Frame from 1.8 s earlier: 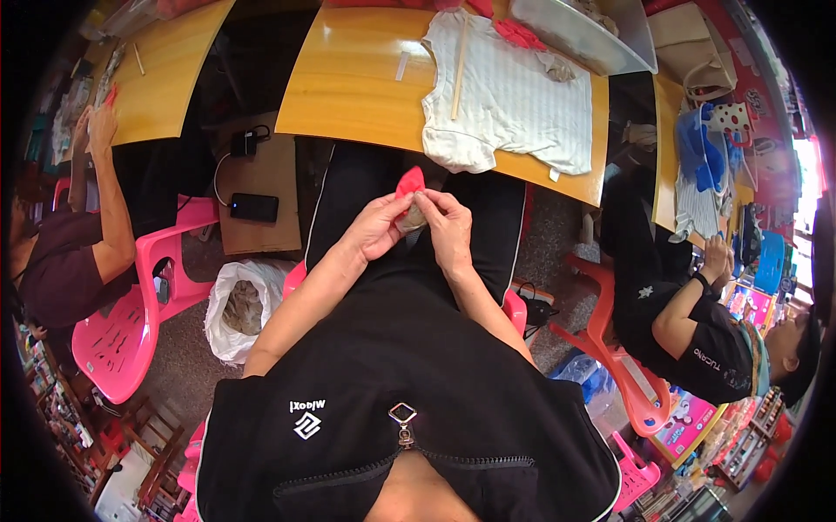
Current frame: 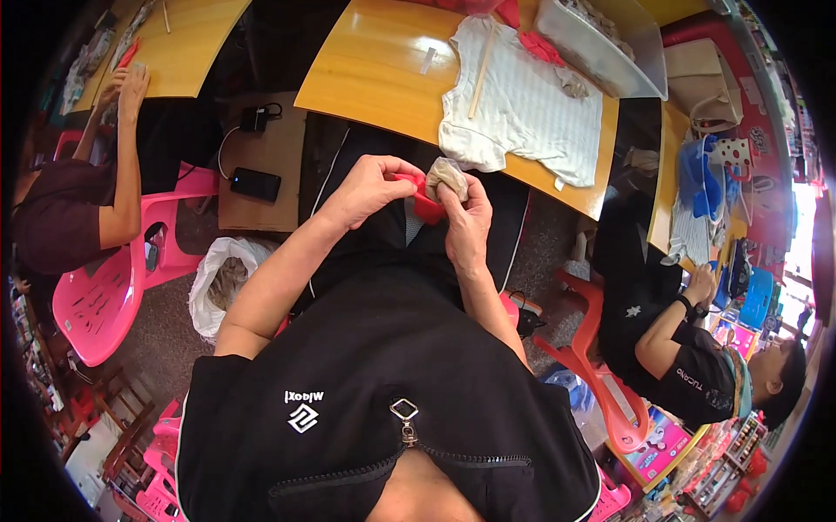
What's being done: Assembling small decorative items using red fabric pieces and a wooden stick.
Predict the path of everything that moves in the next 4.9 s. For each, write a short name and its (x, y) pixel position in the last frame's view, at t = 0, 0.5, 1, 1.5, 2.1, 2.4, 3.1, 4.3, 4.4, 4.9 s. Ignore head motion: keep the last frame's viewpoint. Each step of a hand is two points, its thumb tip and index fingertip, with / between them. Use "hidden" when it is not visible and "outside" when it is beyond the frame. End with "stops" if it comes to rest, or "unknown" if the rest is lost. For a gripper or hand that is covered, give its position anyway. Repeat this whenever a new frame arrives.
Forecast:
red fabric pouch: (423, 201) (414, 193) (407, 193) (403, 191) (405, 187) (400, 182) (403, 184) (400, 184) (404, 183) (409, 167)
beige stuffing wad: (445, 179) (448, 187) (437, 190) (433, 191) (436, 191) (425, 197) (433, 197) (426, 183) (430, 183) (430, 177)
left hand: (414, 184)/(422, 177) (416, 173)/(419, 165) (418, 176)/(423, 170) (413, 172)/(416, 163) (406, 164)/(412, 165) (404, 159)/(413, 158) (404, 167)/(415, 160) (385, 150)/(407, 157) (392, 151)/(412, 158) (401, 161)/(414, 153)
right hand: (440, 186)/(446, 174) (432, 193)/(445, 182) (423, 195)/(434, 180) (416, 195)/(426, 185) (432, 181)/(436, 179) (419, 192)/(422, 186) (423, 192)/(430, 174) (413, 191)/(424, 178) (420, 187)/(429, 176) (419, 182)/(415, 169)

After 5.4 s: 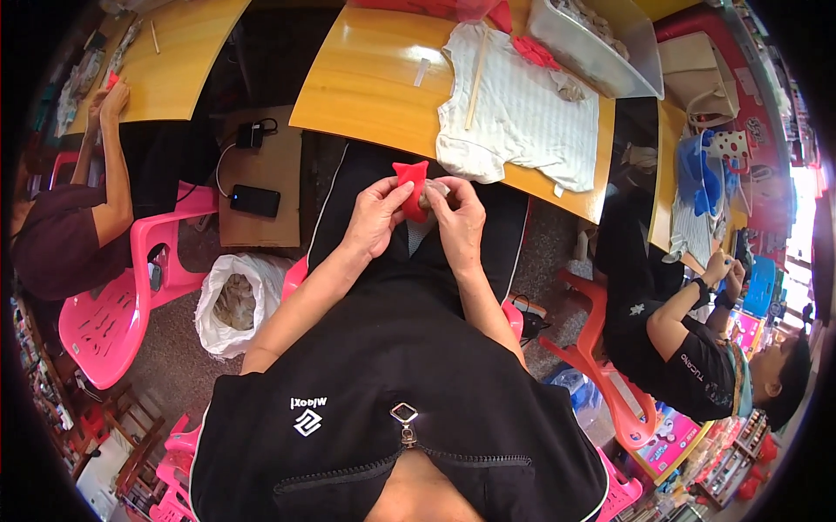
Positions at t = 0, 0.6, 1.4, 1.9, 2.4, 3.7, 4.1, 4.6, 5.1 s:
red fabric pouch: (411, 189) (421, 181) (418, 179) (411, 166) (404, 175) (407, 74) (393, 110) (391, 156) (388, 131)
beige stuffing wad: (434, 192) (429, 193) (431, 182) (425, 176) (411, 174) hidden hidden hidden hidden
left hand: (407, 183)/(415, 177) (415, 182)/(424, 177) (418, 179)/(422, 167) (412, 167)/(414, 157) (393, 164)/(401, 154) (365, 175)/(378, 180) (361, 140)/(374, 126) (387, 152)/(395, 139) (355, 160)/(369, 147)
right hand: (431, 191)/(432, 180) (431, 187)/(431, 177) (434, 181)/(437, 170) (418, 187)/(425, 163) (422, 191)/(423, 169) (419, 88)/(417, 78) (409, 126)/(411, 108) (396, 176)/(401, 160) (396, 132)/(398, 122)

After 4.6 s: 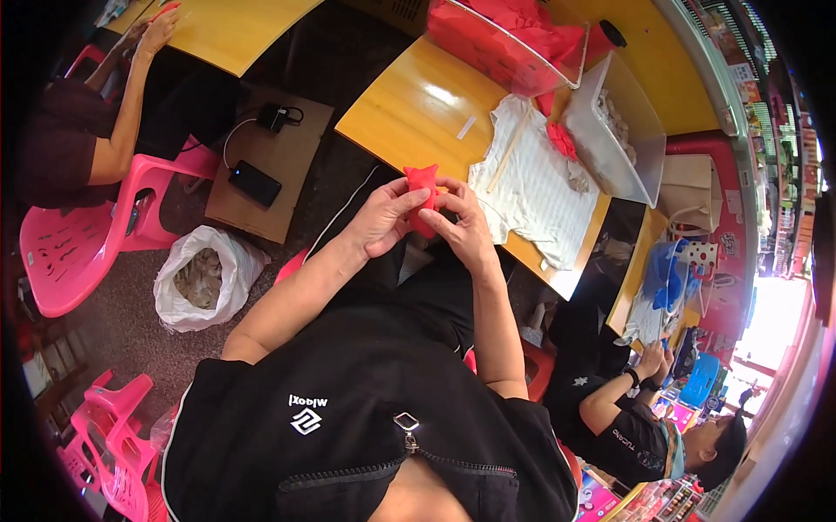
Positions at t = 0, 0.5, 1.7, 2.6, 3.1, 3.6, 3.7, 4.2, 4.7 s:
red fabric pouch: (422, 196) (427, 172) (405, 152) (441, 148) (420, 178) (461, 154) (443, 157) (432, 157) (394, 178)
left hand: (422, 191)/(429, 181) (388, 187)/(399, 178) (419, 163)/(417, 143) (394, 179)/(397, 167) (415, 188)/(423, 170) (384, 189)/(389, 187) (386, 190)/(392, 189) (399, 181)/(411, 150) (402, 169)/(418, 161)
right hand: (422, 215)/(429, 202) (436, 176)/(437, 167) (443, 158)/(448, 145) (440, 162)/(453, 157) (427, 192)/(434, 175) (468, 147)/(461, 147) (453, 146)/(456, 147) (440, 147)/(443, 149) (417, 191)/(428, 170)

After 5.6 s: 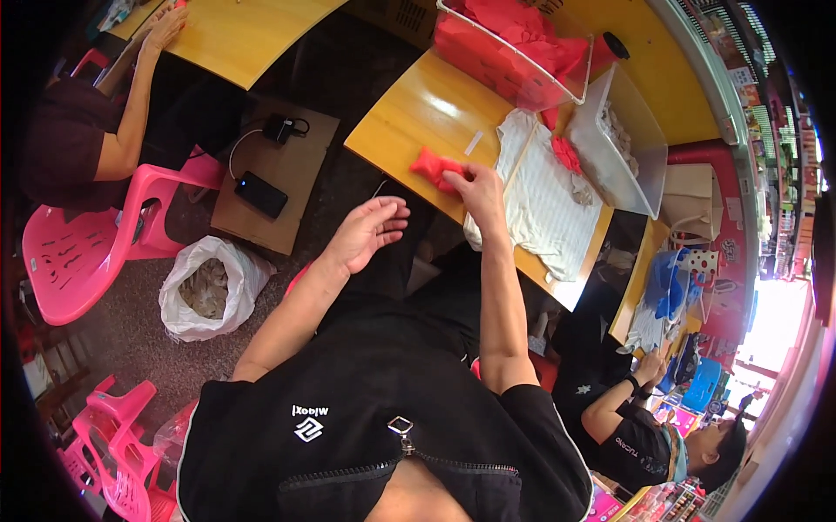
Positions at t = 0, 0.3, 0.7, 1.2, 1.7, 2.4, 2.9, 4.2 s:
red fabric pouch: (438, 170) (442, 165) (432, 216) (441, 292) (513, 327) hidden hidden hidden
left hand: (392, 205)/(401, 204) (396, 209)/(403, 205) (424, 221)/(428, 205) (431, 300)/(439, 289) (378, 205)/(378, 198) (371, 196)/(371, 193) (384, 189)/(381, 181) (450, 217)/(452, 210)
right hand: (450, 176)/(455, 173) (453, 172)/(460, 166) (446, 222)/(448, 209) (451, 305)/(454, 294) (514, 326)/(513, 326) (468, 286)/(466, 290) (491, 308)/(489, 306) (516, 201)/(510, 198)

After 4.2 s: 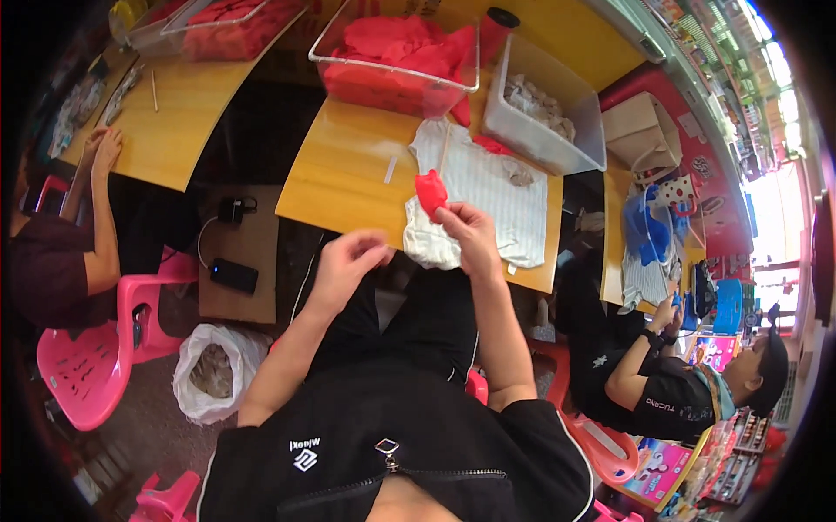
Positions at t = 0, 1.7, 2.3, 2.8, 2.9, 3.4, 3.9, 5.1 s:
red fabric pouch: (431, 194) (384, 268) (382, 266) (380, 272) (382, 276) (361, 254) (362, 253) (354, 238)
wooden stick: (441, 154) (441, 154) (441, 154) (441, 154) (441, 154) (441, 154) (440, 177) (389, 263)
left hand: (379, 248)/(381, 241) (379, 251)/(388, 251) (376, 248)/(386, 253) (380, 248)/(389, 252) (379, 249)/(386, 254) (345, 229)/(355, 232) (355, 247)/(356, 241) (356, 236)/(360, 231)
right hand: (440, 209)/(436, 209) (398, 263)/(398, 255) (405, 259)/(403, 244) (402, 262)/(401, 255) (399, 264)/(398, 258) (401, 263)/(404, 250) (437, 178)/(444, 174) (411, 274)/(409, 264)

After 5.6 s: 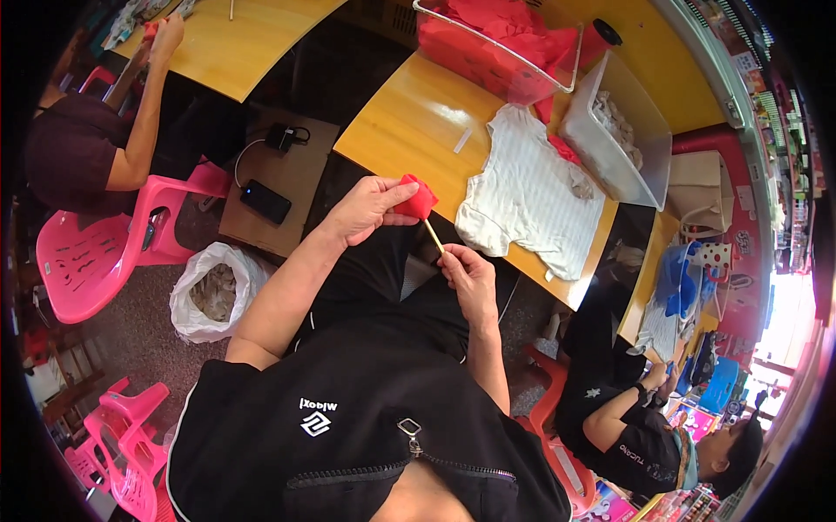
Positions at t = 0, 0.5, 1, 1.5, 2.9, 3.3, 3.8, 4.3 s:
red fabric pouch: (415, 197) (420, 199) (422, 200) (418, 196) (410, 204) (414, 203) (398, 193) (409, 199)
wooden stick: (434, 236) (436, 235) (438, 229) (438, 227) (430, 228) (434, 235) (480, 237) (447, 244)
left hand: (412, 183)/(424, 193) (412, 181)/(426, 193) (411, 184)/(426, 193) (405, 181)/(421, 188) (406, 184)/(419, 189) (406, 178)/(421, 181) (387, 171)/(401, 175) (398, 173)/(413, 179)
right hand: (446, 253)/(439, 249) (448, 250)/(439, 247) (449, 249)/(438, 248) (446, 246)/(434, 245) (436, 243)/(425, 252) (444, 252)/(430, 260) (483, 262)/(469, 267) (464, 262)/(457, 267)

